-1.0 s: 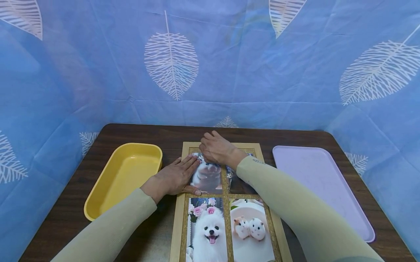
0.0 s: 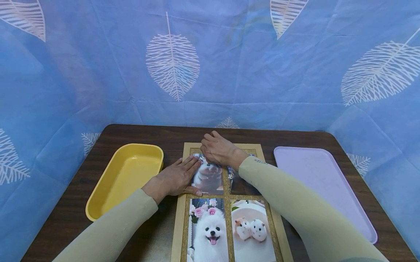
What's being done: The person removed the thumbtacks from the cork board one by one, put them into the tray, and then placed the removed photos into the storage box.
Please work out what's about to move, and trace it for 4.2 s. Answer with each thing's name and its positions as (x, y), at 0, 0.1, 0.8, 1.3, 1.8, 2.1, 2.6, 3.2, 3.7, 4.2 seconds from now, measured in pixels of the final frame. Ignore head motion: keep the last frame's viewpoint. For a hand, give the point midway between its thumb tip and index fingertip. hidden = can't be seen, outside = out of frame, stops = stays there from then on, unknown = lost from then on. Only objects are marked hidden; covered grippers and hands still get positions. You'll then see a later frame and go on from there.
small metal thumbtack: hidden hidden (211, 153) (234, 152) (277, 158) (298, 161) (303, 164) (299, 167) (297, 167) (293, 168)
right hand: (211, 151) (211, 151) (218, 147) (241, 146) (283, 154) (303, 158) (309, 163) (306, 168) stops

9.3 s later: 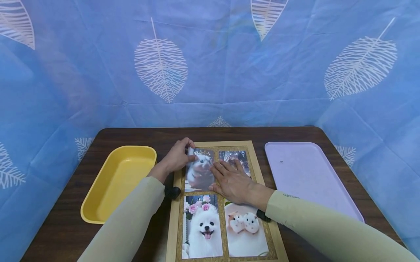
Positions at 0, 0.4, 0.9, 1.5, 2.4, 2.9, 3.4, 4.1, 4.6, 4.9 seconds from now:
photo of a white hamster with a crown: (199, 170) (200, 169) (200, 169) (200, 168) (199, 167) (197, 165) (193, 161) (180, 161) (154, 167) (138, 170)
left hand: (201, 153) (198, 156) (200, 158) (199, 159) (198, 156) (195, 154) (191, 149) (175, 149) (148, 155) (133, 158)

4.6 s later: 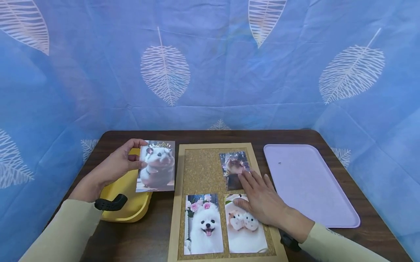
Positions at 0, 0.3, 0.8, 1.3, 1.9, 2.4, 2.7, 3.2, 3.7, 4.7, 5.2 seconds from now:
photo of a white hamster with a crown: (157, 165) (141, 168) (129, 173) (130, 177) (139, 179) (144, 179) (145, 181) (146, 184) stops
yellow plastic storage box: (125, 183) (125, 183) (125, 183) (125, 183) (129, 184) (134, 185) stops
left hand: (152, 154) (138, 156) (127, 161) (129, 164) (138, 167) (143, 167) (144, 169) (145, 174) (144, 177) (139, 175) (150, 155)

